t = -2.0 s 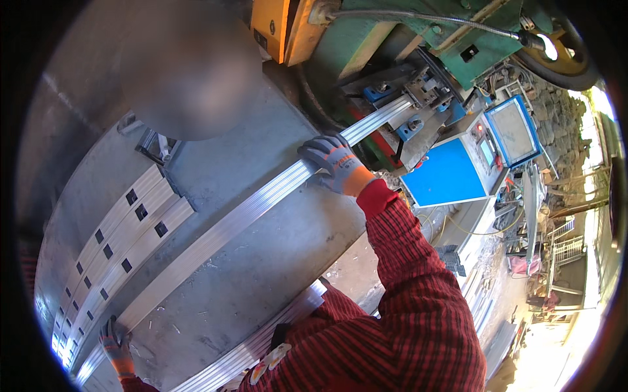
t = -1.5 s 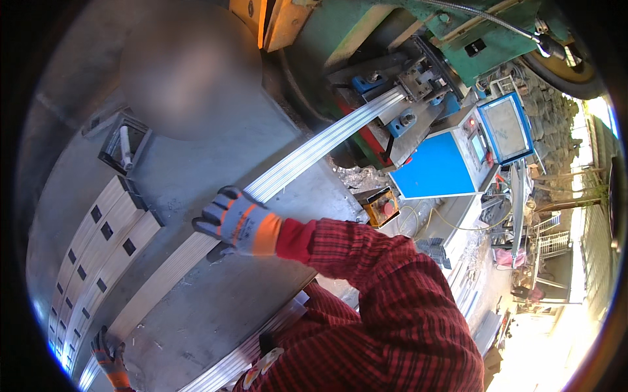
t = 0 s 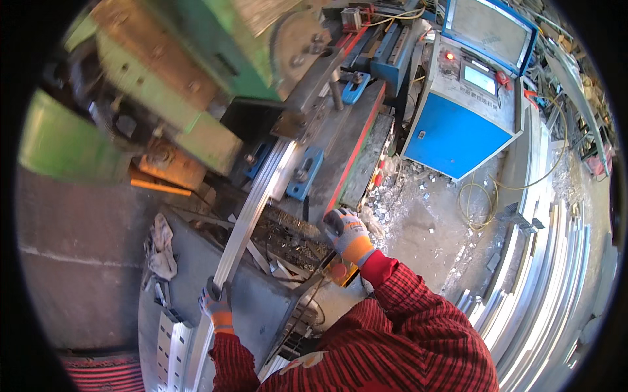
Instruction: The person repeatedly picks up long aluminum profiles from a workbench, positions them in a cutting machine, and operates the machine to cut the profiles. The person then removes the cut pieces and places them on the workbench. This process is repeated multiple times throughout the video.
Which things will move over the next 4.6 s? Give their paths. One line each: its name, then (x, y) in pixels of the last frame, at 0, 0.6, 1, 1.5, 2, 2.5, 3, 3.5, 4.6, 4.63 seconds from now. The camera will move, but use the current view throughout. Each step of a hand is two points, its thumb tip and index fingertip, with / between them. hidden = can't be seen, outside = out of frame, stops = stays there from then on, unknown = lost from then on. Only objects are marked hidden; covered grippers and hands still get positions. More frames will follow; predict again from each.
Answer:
long ribbed aluminum profile: (225, 269) (249, 235) (244, 260) (180, 316) stops
left hand: (224, 288)/(209, 279) (217, 300)/(207, 290) (220, 288)/(204, 282) (247, 322)/(232, 312) (268, 337)/(255, 328) (267, 337)/(255, 329) (229, 378)/(224, 375) stops
right hand: (317, 234)/(323, 219) (319, 239)/(325, 222) (332, 228)/(337, 214) (366, 262)/(359, 250) (368, 261)/(351, 248) (285, 292)/(274, 281) (283, 290)/(273, 281) stops

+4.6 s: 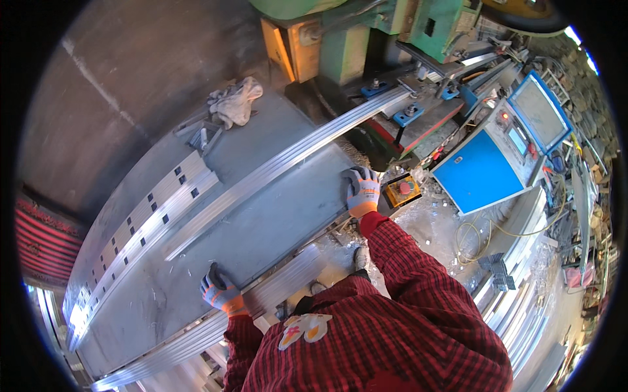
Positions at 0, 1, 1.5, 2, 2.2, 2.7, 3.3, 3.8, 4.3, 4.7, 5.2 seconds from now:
right hand: (349, 186)/(346, 175) (351, 185)/(346, 174) (349, 187)/(346, 175) (350, 187)/(345, 175) (349, 187)/(345, 175) (347, 188)/(343, 175) (411, 196)/(409, 190) (406, 198)/(407, 185) (403, 201)/(406, 186) (403, 202)/(406, 186) (383, 189)/(384, 177)

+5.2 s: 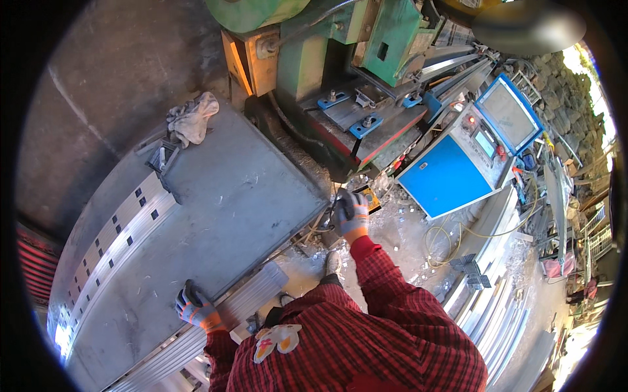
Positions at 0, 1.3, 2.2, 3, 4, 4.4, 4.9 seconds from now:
right hand: (342, 204)/(342, 191) (303, 216)/(303, 201) (307, 217)/(305, 199) stops

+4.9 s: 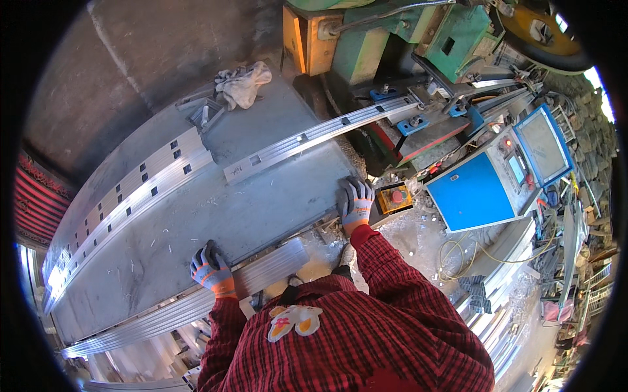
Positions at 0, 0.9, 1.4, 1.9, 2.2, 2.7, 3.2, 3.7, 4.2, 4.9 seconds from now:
left hand: (215, 254)/(210, 245) (217, 254)/(211, 245) (225, 250)/(216, 241) (229, 248)/(219, 237) stops
right hand: (341, 198)/(342, 181) (343, 202)/(347, 181) (348, 190)/(348, 178) stops

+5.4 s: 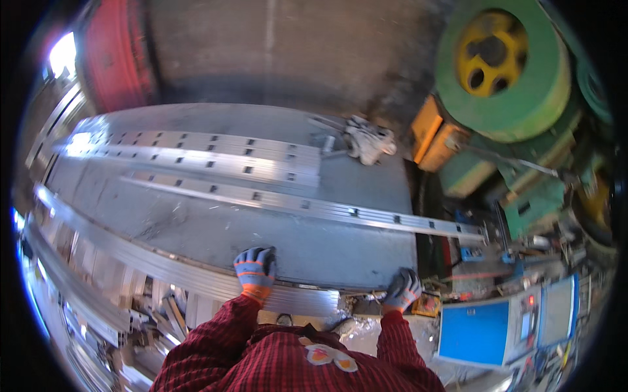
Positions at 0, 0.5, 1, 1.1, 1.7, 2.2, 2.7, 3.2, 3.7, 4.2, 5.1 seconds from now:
left hand: (273, 263)/(271, 250) (264, 259)/(265, 248) (263, 257)/(264, 247) (263, 257)/(265, 247) (262, 258)/(264, 246) (263, 258)/(265, 247) (262, 253)/(261, 244) (255, 247)/(252, 237) (257, 249)/(257, 240) stops
right hand: (397, 282)/(403, 271) (391, 281)/(400, 271) (389, 279)/(399, 269) stops

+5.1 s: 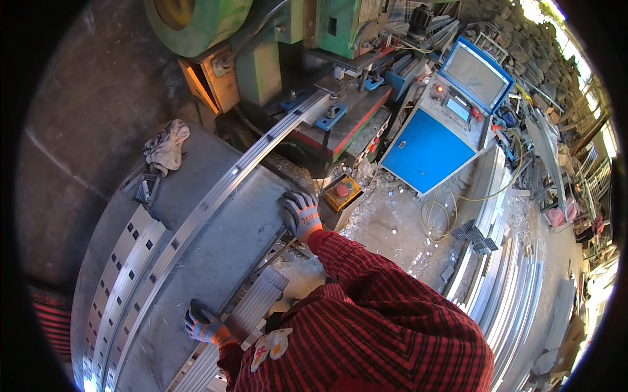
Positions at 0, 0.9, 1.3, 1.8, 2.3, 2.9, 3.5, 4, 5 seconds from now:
long ribbed aluminum profile: (194, 217) (194, 217) (194, 217) (194, 217) (194, 217) (168, 271) (173, 263) (208, 208) (176, 261)
left hand: (198, 309)/(192, 303) (199, 310)/(193, 304) (198, 309)/(193, 304) (199, 310)/(194, 304) (198, 266)/(185, 254) (215, 236)/(200, 222) (212, 244)/(203, 231) (211, 258)/(196, 230) (154, 322)/(135, 303)
right hand: (286, 217)/(282, 200) (286, 217)/(283, 201) (287, 219)/(283, 201) (287, 219)/(283, 202) (291, 210)/(284, 199) (266, 175)/(248, 160) (265, 182)/(254, 167) (244, 204)/(235, 183) (171, 270)/(162, 252)

